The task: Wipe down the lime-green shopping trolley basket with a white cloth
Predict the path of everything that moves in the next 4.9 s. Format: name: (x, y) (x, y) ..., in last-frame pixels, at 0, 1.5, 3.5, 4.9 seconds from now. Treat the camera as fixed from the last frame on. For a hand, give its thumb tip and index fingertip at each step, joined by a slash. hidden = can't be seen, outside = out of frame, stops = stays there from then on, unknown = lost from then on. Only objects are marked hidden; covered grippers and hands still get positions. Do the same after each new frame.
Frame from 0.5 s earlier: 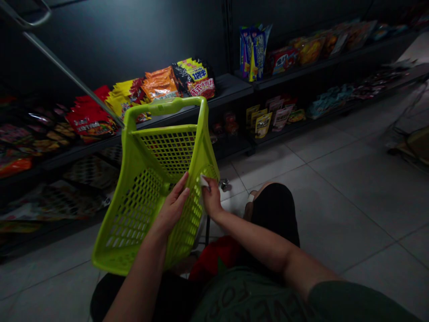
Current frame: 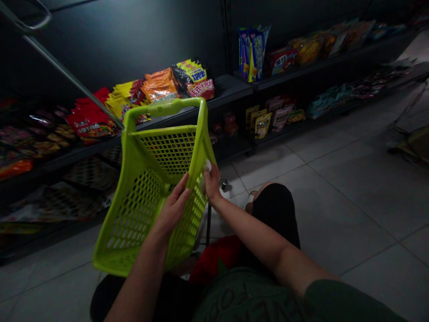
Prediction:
white cloth: hidden (189, 217) (199, 264) (186, 216)
left hand: (189, 188)/(187, 173) (186, 192)/(184, 176) (185, 193)/(185, 177) (179, 192)/(185, 181)

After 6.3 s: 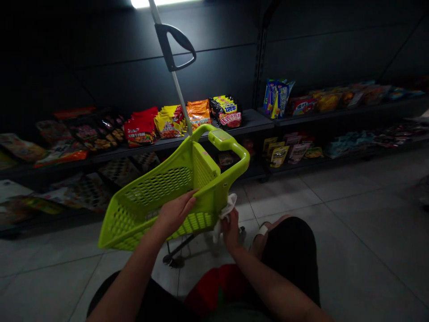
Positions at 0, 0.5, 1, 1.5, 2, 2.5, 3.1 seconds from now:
lime-green shopping trolley: (182, 192) (180, 190) (176, 192) (172, 191) (171, 196) stops
white cloth: (225, 213) (218, 214) (201, 237) (216, 194) (247, 159) (225, 143) (211, 147)
left hand: (192, 200)/(195, 193) (193, 197)/(189, 204) (188, 197)/(183, 206) (187, 197)/(185, 205) (187, 200)/(186, 207) (175, 208)/(173, 218) (169, 203)/(169, 216)
right hand: (223, 216)/(224, 208) (217, 223)/(217, 214) (200, 227)/(203, 230) (214, 202)/(216, 201) (250, 157)/(242, 150) (226, 140)/(223, 133) (212, 140)/(212, 142)

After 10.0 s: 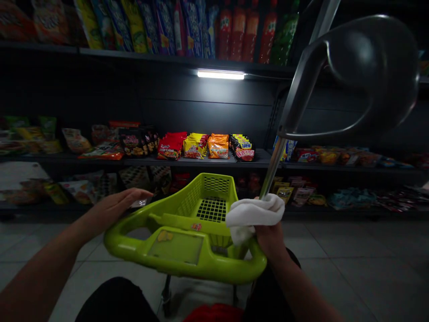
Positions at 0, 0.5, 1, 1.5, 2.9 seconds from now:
lime-green shopping trolley: (200, 224) (193, 218) (205, 214) (223, 197) (225, 187)
white cloth: (253, 215) (218, 232) (222, 230) (214, 220) (208, 205)
left hand: (145, 196)/(153, 200) (164, 209)/(164, 217) (157, 189)/(164, 197) (203, 197)/(203, 196) (203, 184)/(201, 189)
right hand: (250, 212)/(250, 202) (216, 235)/(212, 221) (220, 230)/(220, 224) (217, 221)/(215, 203) (197, 215)/(196, 199)

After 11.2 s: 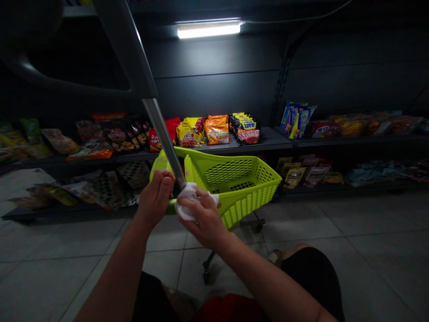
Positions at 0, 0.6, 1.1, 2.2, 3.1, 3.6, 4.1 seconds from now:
lime-green shopping trolley: (216, 186) (219, 185) (211, 185) (204, 188) stops
white cloth: (191, 200) (223, 203) (250, 198) (236, 210) (238, 204) (264, 196) (257, 201)
left hand: (168, 177)/(172, 183) (228, 191)/(232, 186) (221, 194)/(210, 201) (214, 196)/(204, 203) (214, 196)/(204, 201) (213, 195)/(203, 200) (210, 196)/(201, 200)
right hand: (186, 214)/(184, 197) (216, 213)/(214, 204) (249, 198)/(253, 193) (241, 213)/(244, 203) (236, 206)/(237, 202) (262, 194)/(266, 193) (257, 198)/(260, 197)

